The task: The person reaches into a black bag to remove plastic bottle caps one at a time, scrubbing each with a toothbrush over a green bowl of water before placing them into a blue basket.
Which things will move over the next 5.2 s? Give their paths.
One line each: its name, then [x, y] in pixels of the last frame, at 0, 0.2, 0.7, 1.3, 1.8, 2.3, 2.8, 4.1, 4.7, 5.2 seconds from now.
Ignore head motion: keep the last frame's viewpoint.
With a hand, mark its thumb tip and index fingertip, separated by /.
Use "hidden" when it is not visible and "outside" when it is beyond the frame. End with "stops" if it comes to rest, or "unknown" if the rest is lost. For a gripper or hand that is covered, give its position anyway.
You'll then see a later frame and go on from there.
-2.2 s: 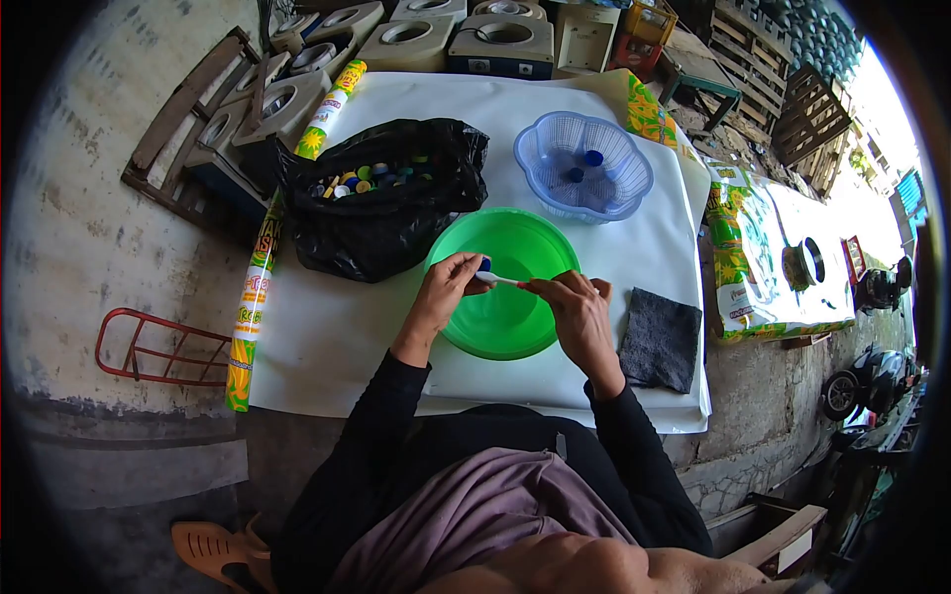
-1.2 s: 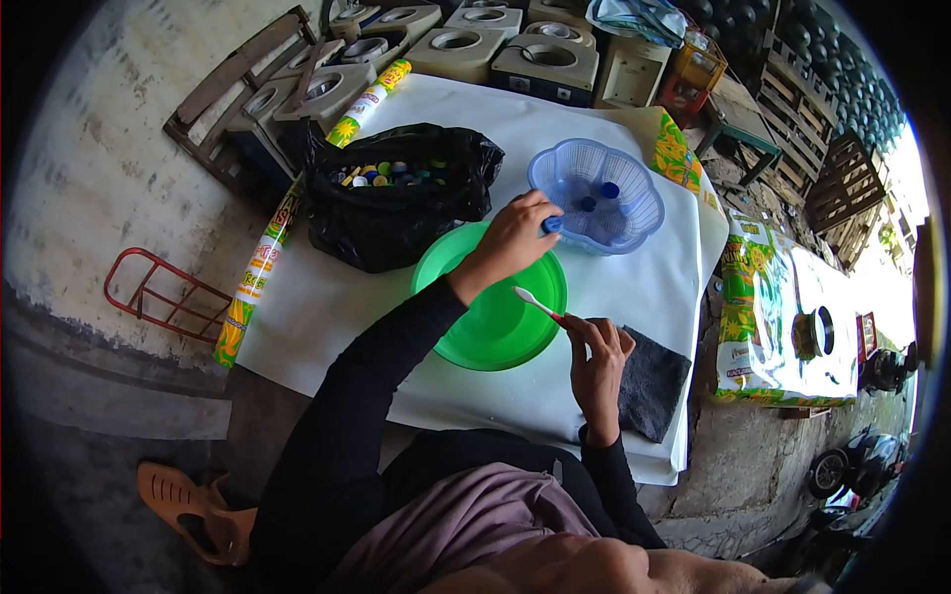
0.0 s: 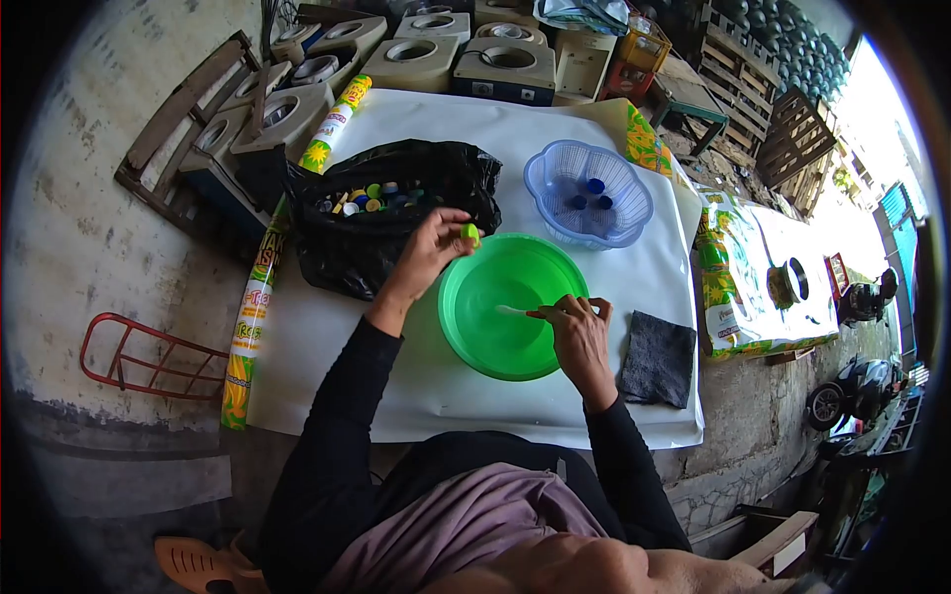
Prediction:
pink and white toothbrush: [528, 313] [537, 301] [538, 316] [528, 325] [544, 310] [539, 307] [535, 299] [542, 297] [533, 298] [543, 303]
lime green bottle cap: [470, 233] [491, 284] [500, 311] [499, 304] [502, 308] [502, 306] [503, 302] [494, 293] [494, 300] [482, 290]
left hand: [472, 237]/[468, 220] [484, 284]/[496, 279] [505, 327]/[512, 296] [505, 323]/[504, 296] [509, 322]/[508, 295] [512, 317]/[507, 296] [511, 310]/[507, 289] [490, 295]/[490, 285] [503, 307]/[498, 287] [486, 296]/[484, 277]
right hand: [551, 321]/[540, 309] [563, 320]/[558, 309] [566, 335]/[559, 324] [560, 335]/[555, 324] [575, 323]/[568, 313] [573, 314]/[564, 304] [573, 301]/[561, 293] [573, 299]/[562, 291] [567, 302]/[555, 294] [570, 308]/[555, 302]

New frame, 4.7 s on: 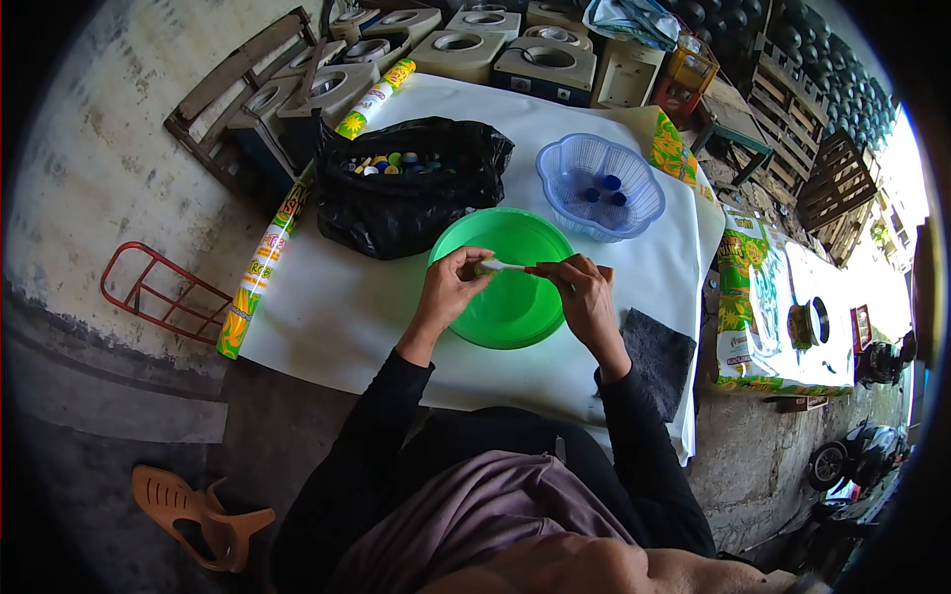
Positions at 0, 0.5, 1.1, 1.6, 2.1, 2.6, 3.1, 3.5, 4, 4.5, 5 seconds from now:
pink and white toothbrush: [517, 267] [527, 275] [514, 272] [509, 278] [522, 282] [533, 301] [561, 309] [576, 322] [578, 324] [562, 295] [526, 288]
lime green bottle cap: [483, 267] [475, 258] [493, 258] [488, 263] [475, 268] [498, 245] [558, 196] [588, 173] stops
left hand: [490, 275]/[489, 256] [477, 264]/[479, 247] [488, 245]/[495, 256] [489, 275]/[496, 250] [478, 283]/[484, 257] [497, 256]/[505, 235] [584, 191]/[595, 182] [607, 188]/[608, 189] [568, 152]/[560, 151] [387, 216]/[383, 218] [376, 209]/[372, 192]
right hand: [550, 276]/[540, 267] [554, 284]/[540, 277] [541, 294]/[533, 276] [535, 301]/[530, 286] [543, 309]/[541, 294] [558, 325]/[554, 311] [584, 332]/[586, 318] [600, 342]/[600, 326] [601, 340]/[599, 326] [587, 316]/[586, 303] [550, 313]/[550, 298]

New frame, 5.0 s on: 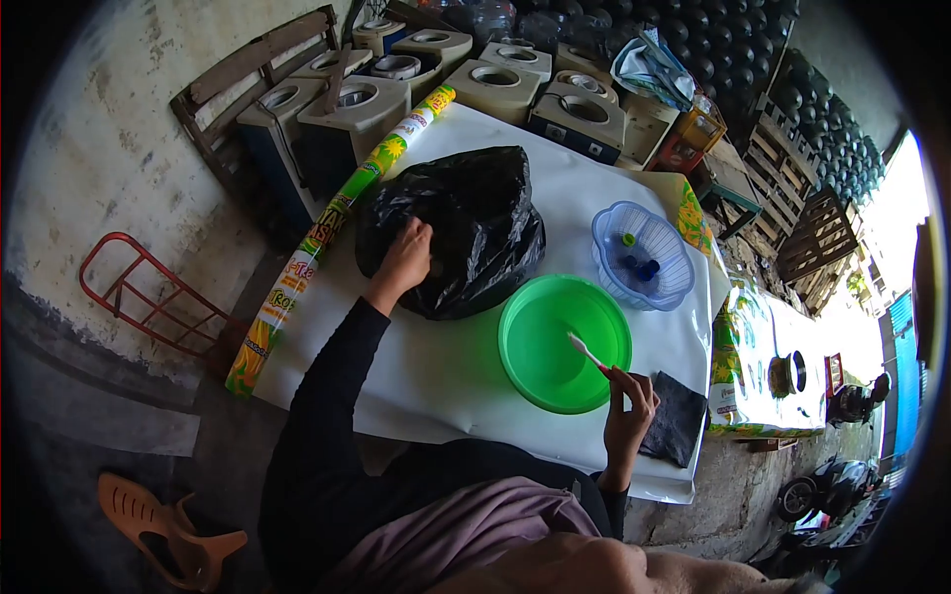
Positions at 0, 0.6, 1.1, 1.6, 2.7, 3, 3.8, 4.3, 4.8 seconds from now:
pink and white toothbrush: [593, 358] [595, 355] [570, 341] [583, 352] [580, 350] [573, 350] [587, 346] stops
dark green bottle cap: hidden hidden [446, 218] [549, 336] [542, 345] [537, 344] [549, 344] stops
left hand: [427, 253]/[427, 234] [420, 229]/[428, 220] [451, 224]/[450, 217] [546, 344]/[559, 329] [547, 353]/[550, 339] [550, 350]/[556, 335] [559, 359]/[560, 325] [557, 358]/[557, 334] [559, 358]/[564, 332]
right hand: [613, 381]/[615, 369] [615, 376]/[617, 365] [593, 359]/[591, 347] [601, 373]/[603, 363] [602, 365]/[601, 355] [600, 361]/[596, 352] [611, 358]/[610, 347] [608, 360]/[604, 351] [608, 363]/[605, 354]

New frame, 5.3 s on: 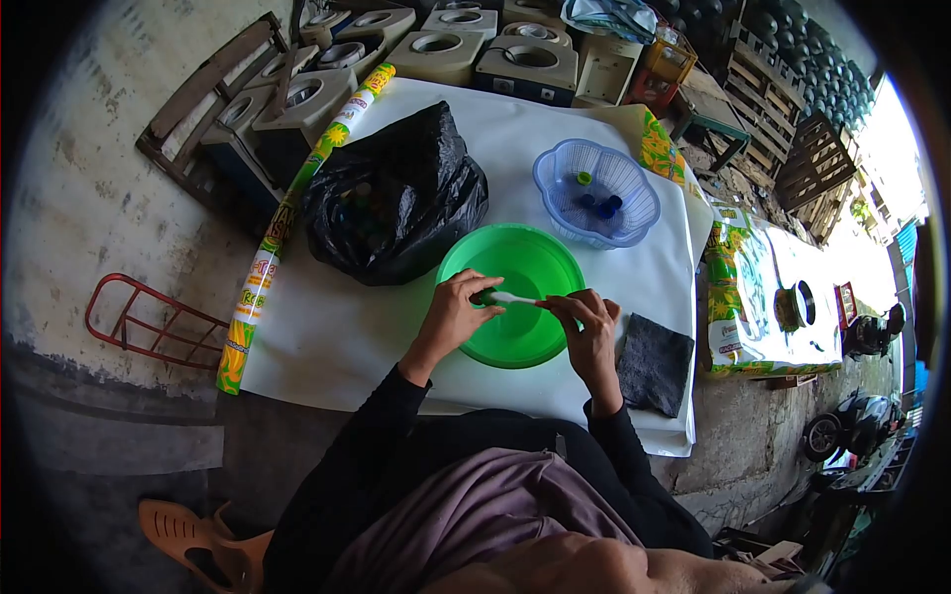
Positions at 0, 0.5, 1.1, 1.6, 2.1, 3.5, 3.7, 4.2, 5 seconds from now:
pink and white toothbrush: [525, 300] [547, 295] [545, 302] [552, 315] [571, 317] [515, 300] [518, 307] [526, 293] [535, 287]
left hand: [501, 311]/[499, 282] [479, 309]/[487, 291] [504, 315]/[502, 291] [493, 308]/[498, 288] [595, 202]/[597, 177] [495, 306]/[489, 284] [493, 309]/[490, 289] [489, 301]/[486, 293] [497, 309]/[497, 292]
right hand: [553, 311]/[550, 299] [573, 307]/[572, 297] [569, 317]/[565, 308] [575, 327]/[576, 318] [594, 332]/[596, 322] [545, 309]/[540, 300] [546, 311]/[540, 304] [550, 304]/[546, 294] [557, 302]/[552, 291]

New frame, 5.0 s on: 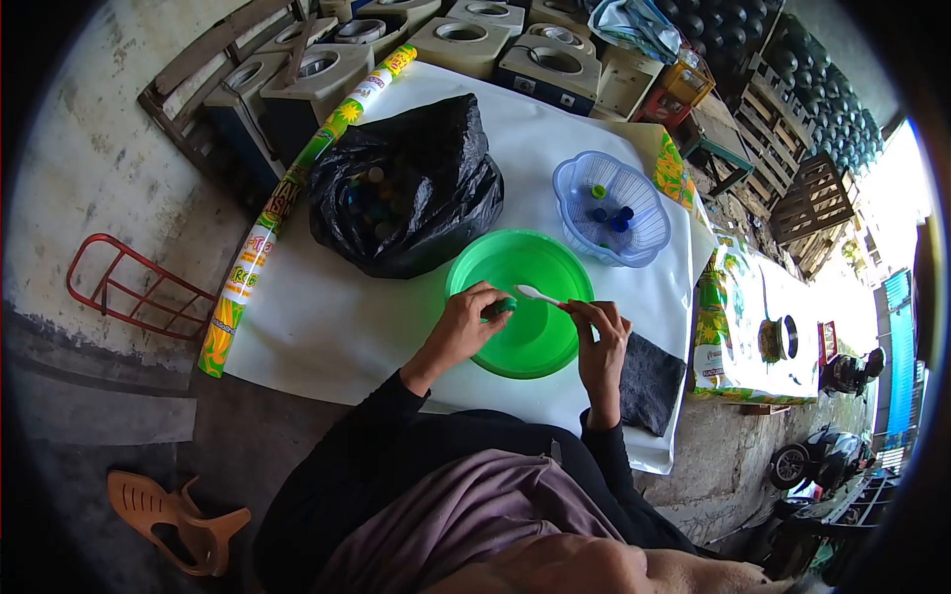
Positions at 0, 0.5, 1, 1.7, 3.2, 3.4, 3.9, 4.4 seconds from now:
left hand: [508, 317]/[510, 300] [505, 320]/[505, 306] [510, 319]/[511, 300] [503, 289]/[510, 296] [502, 315]/[505, 292] [505, 315]/[510, 289] [506, 317]/[508, 288] [508, 306]/[507, 290]

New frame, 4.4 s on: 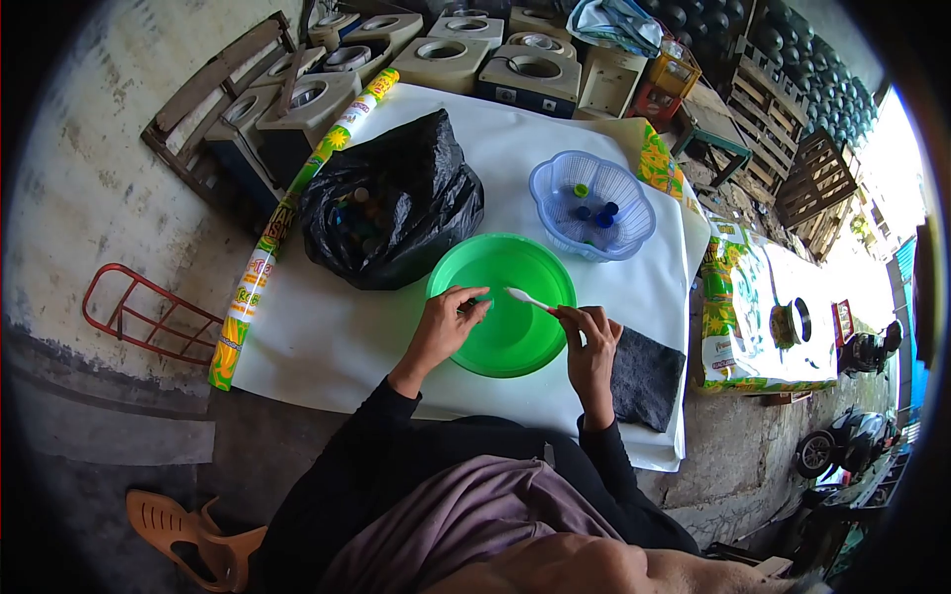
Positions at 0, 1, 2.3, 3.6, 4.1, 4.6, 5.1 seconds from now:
pink and white toothbrush: [539, 304] [558, 336] [512, 320] [531, 305] stops
teal green bottle cap: [478, 301] [575, 222] stops
golden yellow bottle cap: hidden hidden [369, 198] [486, 307] stops
left hand: [486, 307]/[486, 292] [424, 183]/[412, 170] [373, 206]/[369, 193] [487, 315]/[487, 304] stops
right hand: [561, 320]/[560, 312] [579, 350]/[579, 340] [538, 330]/[535, 318] [550, 321]/[546, 311] [555, 318]/[551, 307] stops

